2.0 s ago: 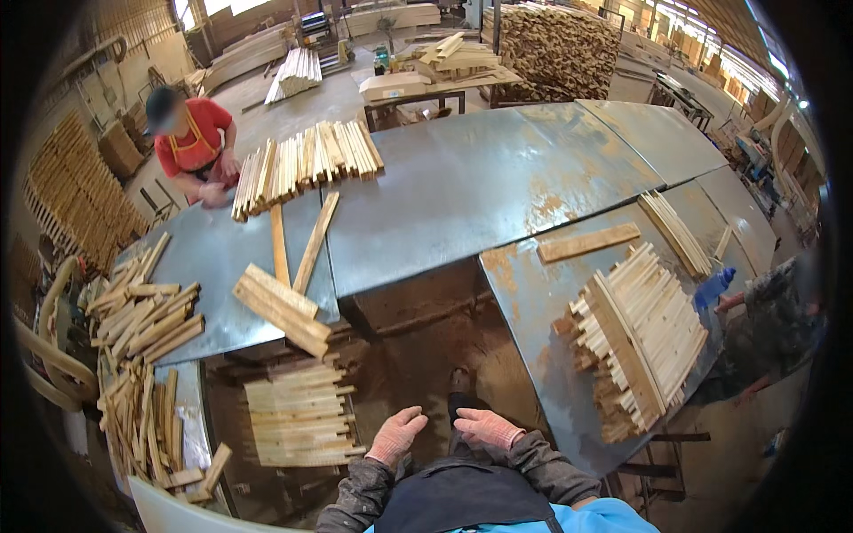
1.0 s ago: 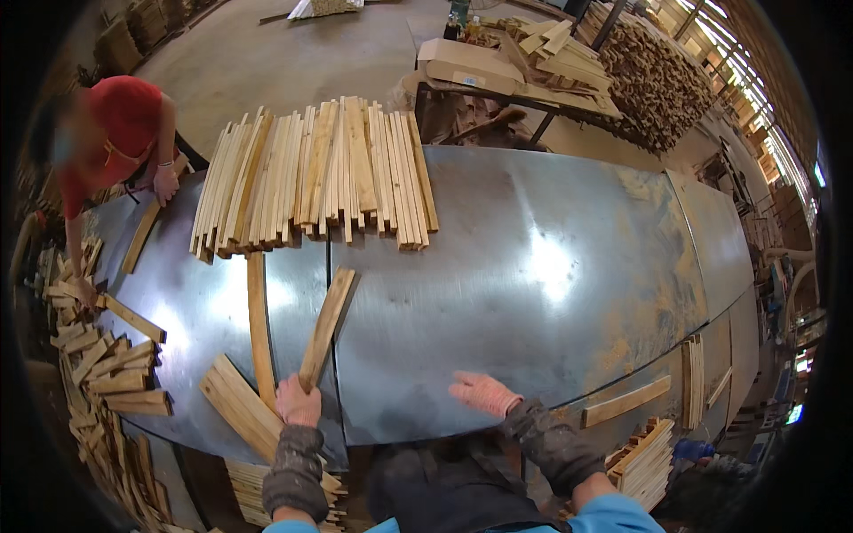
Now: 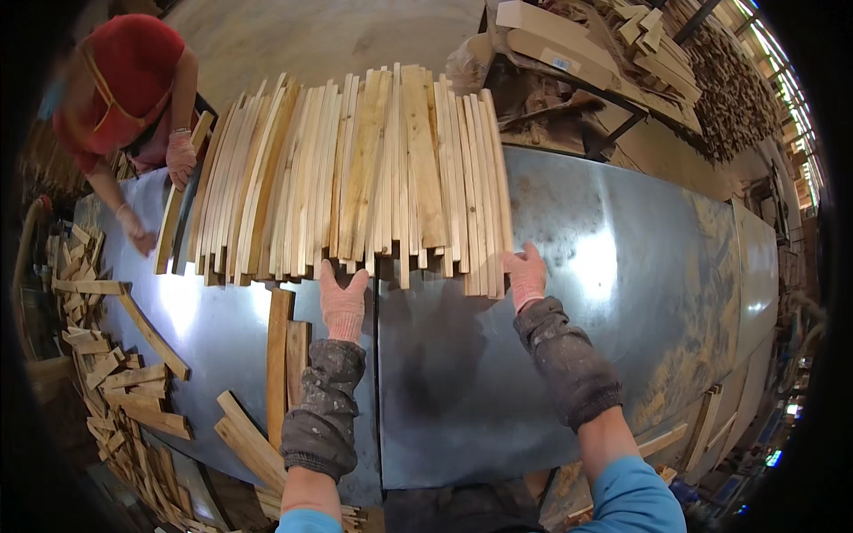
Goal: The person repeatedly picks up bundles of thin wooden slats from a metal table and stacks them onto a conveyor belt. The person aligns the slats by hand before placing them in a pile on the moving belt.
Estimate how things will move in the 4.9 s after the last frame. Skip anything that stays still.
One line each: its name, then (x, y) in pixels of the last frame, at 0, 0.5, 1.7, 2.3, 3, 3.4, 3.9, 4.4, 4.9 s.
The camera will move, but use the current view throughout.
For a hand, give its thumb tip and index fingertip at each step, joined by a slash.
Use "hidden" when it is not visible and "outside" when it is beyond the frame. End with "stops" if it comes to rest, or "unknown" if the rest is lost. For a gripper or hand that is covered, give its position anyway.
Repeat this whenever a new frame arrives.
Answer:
large bundle of pale wooden slats: (420, 184) (437, 176) (488, 398) stops
pair of long wooden slats: hidden hidden hidden (500, 431) (527, 427) (525, 449) (546, 441) (531, 449) (517, 437)
left hand: (362, 272)/(326, 261) (380, 265)/(343, 252) (448, 469)/(400, 443) (527, 388)/(529, 352) (552, 383)/(550, 336) (535, 408)/(526, 359) (505, 437)/(486, 399) (501, 484)/(484, 446) (505, 481)/(495, 452)
right hand: (502, 253)/(517, 244) (507, 236)/(515, 235) (523, 465)/(551, 442) (485, 517)/(484, 499) (499, 513)/(489, 501) (527, 521)/(544, 496) (521, 505)/(543, 478) (517, 495)/(514, 476) (506, 489)/(499, 473)

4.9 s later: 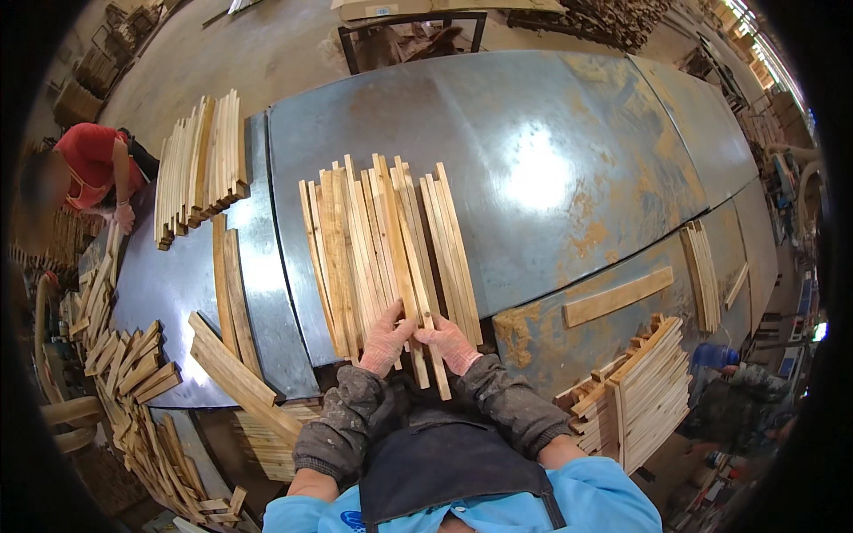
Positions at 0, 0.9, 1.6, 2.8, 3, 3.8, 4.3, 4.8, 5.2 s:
pair of long wooden slats: (411, 273) (409, 283) (415, 283) (572, 312) (616, 371) (605, 425) hidden hidden hidden
yellowish wooden slat: (335, 260) (359, 274) (396, 280) (389, 279) (385, 283) (363, 284) (315, 302) (305, 302) (289, 306)
left hand: (415, 322)/(402, 300) (384, 330)/(360, 319) (424, 349)/(400, 319) (401, 318)/(376, 284) (404, 314)/(375, 279) (382, 319)/(357, 292) (326, 335)/(323, 309) (335, 338)/(334, 332) (319, 335)/(318, 333)
right hand: (417, 331)/(411, 319) (416, 334)/(415, 315) (421, 333)/(414, 320) (541, 378)/(549, 359) (585, 441)/(599, 429) (598, 474)/(616, 462) (445, 285)/(450, 262) (388, 166)/(398, 154) (382, 168)/(391, 155)

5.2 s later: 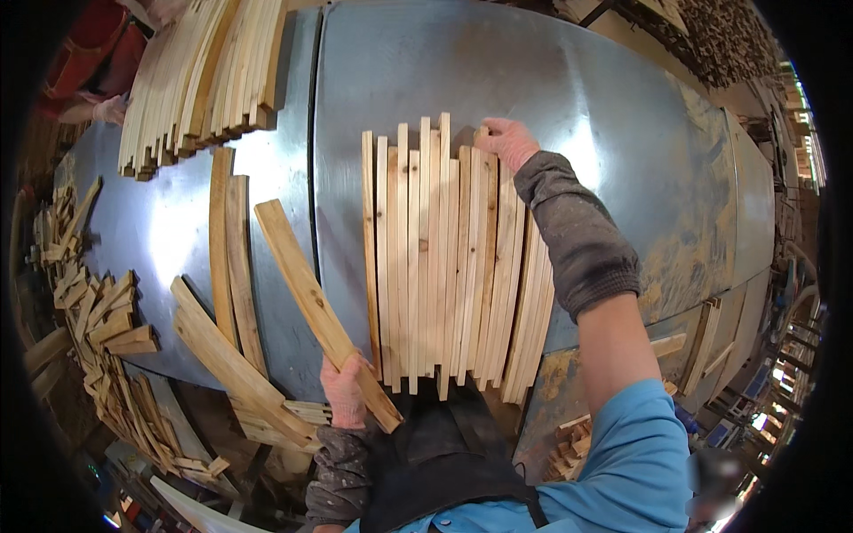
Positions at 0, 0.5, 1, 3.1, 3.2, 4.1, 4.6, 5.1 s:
yellowish wooden slat: (320, 317) (358, 253) (354, 270) (354, 270) (354, 270) (354, 270) hidden hidden
small bunch of yellowish slats: hidden hidden hidden hidden hidden (367, 271) (358, 262) (295, 279)
left hand: (355, 355)/(350, 346) (385, 306)/(360, 286) (490, 403)/(470, 393) (444, 343)/(429, 314) (445, 344)/(430, 315) (388, 318)/(347, 274) (367, 307)/(350, 288) (324, 344)/(295, 329)
right hand: (474, 141)/(483, 122) (488, 147)/(485, 116) (484, 145)/(476, 115) (471, 345)/(487, 303) (462, 359)/(476, 315) (393, 419)/(396, 391) (384, 375)/(392, 347) (376, 326)/(369, 290)

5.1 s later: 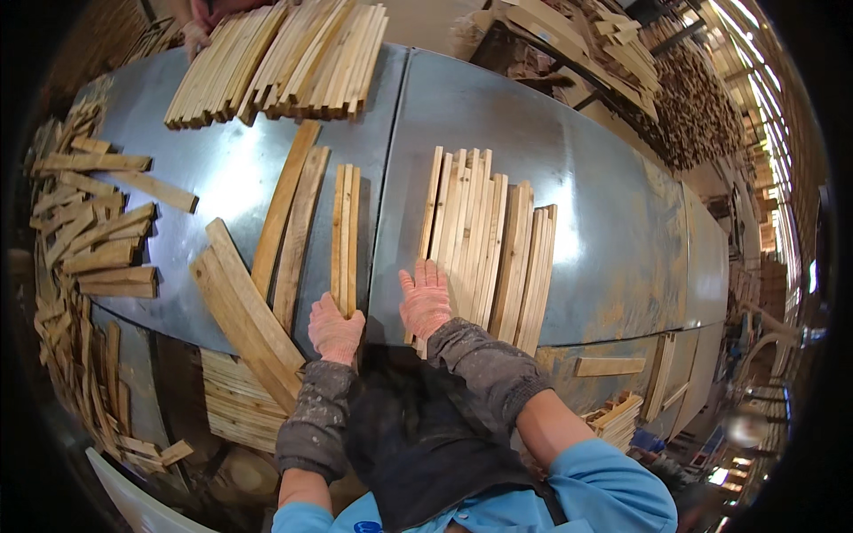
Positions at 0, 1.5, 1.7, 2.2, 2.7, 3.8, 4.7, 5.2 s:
small bunch of yellowish slats: (345, 247) (334, 259) (322, 256) (346, 342) (336, 425) (250, 454) (260, 451) (263, 448)
rough-faced wooden slat: (428, 233) (494, 299) (531, 343) (575, 472) (573, 459) hidden hidden hidden
left hand: (357, 311)/(330, 294) (345, 304)/(321, 287) (336, 293)/(318, 285) (363, 361)/(357, 352) (358, 438)/(334, 429) (272, 456)/(267, 467) (273, 450)/(263, 458) (266, 448)/(265, 450)
right hand: (405, 302)/(406, 270) (487, 350)/(491, 312) (516, 378)/(519, 351) (553, 496)/(566, 488) (555, 482)/(578, 471) (448, 469)/(451, 446) (427, 465)/(431, 444) (420, 465)/(421, 445)

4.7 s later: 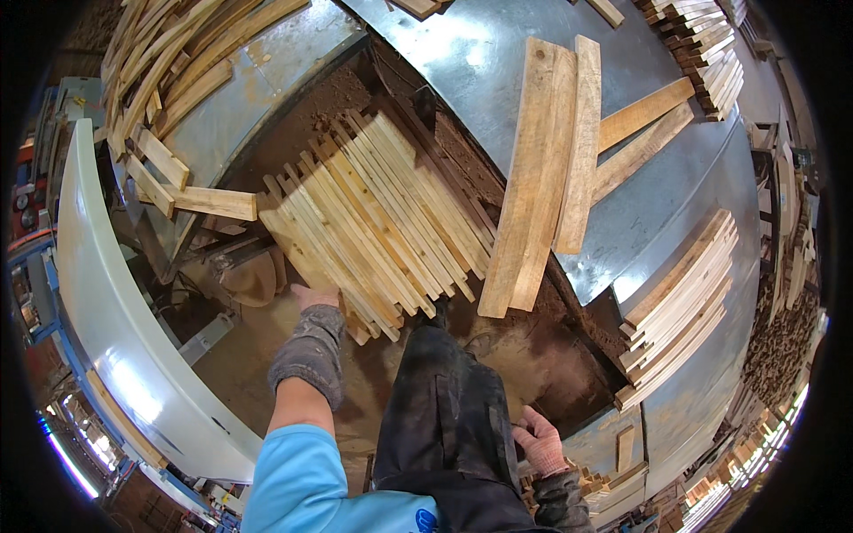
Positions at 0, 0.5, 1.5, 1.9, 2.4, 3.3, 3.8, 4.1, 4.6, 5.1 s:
large bundle of pale wooden slats: (682, 304) (682, 304) (682, 304) (682, 304) (682, 299) (644, 377) (375, 523) (260, 516) (167, 447) (126, 419)
left hand: (329, 284)/(303, 281) (316, 274)/(309, 273) (320, 257)/(319, 254) (611, 292)/(606, 266) (651, 258)/(648, 219) (600, 399)/(598, 351) (352, 528)/(311, 494) (261, 521)/(240, 494) (168, 453)/(157, 432) (133, 421)/(123, 417)
right hand: (512, 432)/(522, 411) (506, 426)/(513, 406) (529, 410)/(541, 388) (639, 387)/(641, 386) (679, 330)/(669, 329) (642, 389)/(638, 381) (467, 491)/(486, 463) (288, 501)/(300, 477) (176, 436)/(186, 416) (127, 418)/(134, 401)

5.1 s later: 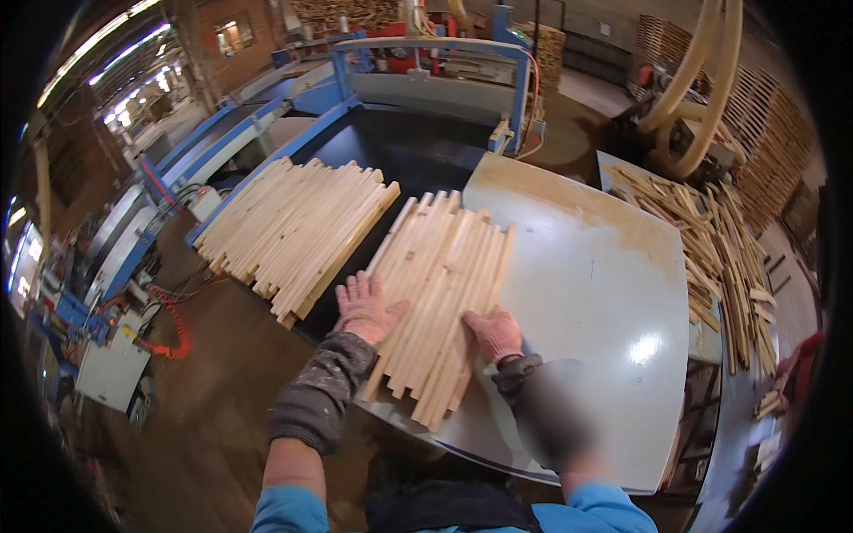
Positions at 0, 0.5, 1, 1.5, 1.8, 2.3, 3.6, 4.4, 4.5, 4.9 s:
large bundle of pale wooden slats: (433, 300) (414, 282) (390, 259) (376, 255) (374, 268) (375, 272) (377, 280) stops
small bunch of pale slats: hidden hidden (426, 297) (448, 305) stops
pale wooden slat: hidden hidden hidden hidden hidden hidden (449, 282) (449, 282) (448, 287) (378, 263)
left hand: (408, 304)/(374, 273) (403, 304)/(407, 276) (400, 305)/(406, 276) (393, 315)/(396, 276) (381, 363)/(386, 313) (362, 368)/(377, 322) (291, 296)/(297, 275) (280, 289)/(289, 274) (288, 297)/(293, 279) (302, 323)/(309, 295)
right hand: (468, 314)/(484, 322) (427, 293)/(473, 277) (421, 277)/(462, 262) (447, 276)/(481, 255) (426, 228)/(434, 216) (424, 212)/(439, 207) (426, 318)/(437, 296) (434, 318)/(448, 292) (433, 321)/(447, 296) (371, 287)/(400, 274)

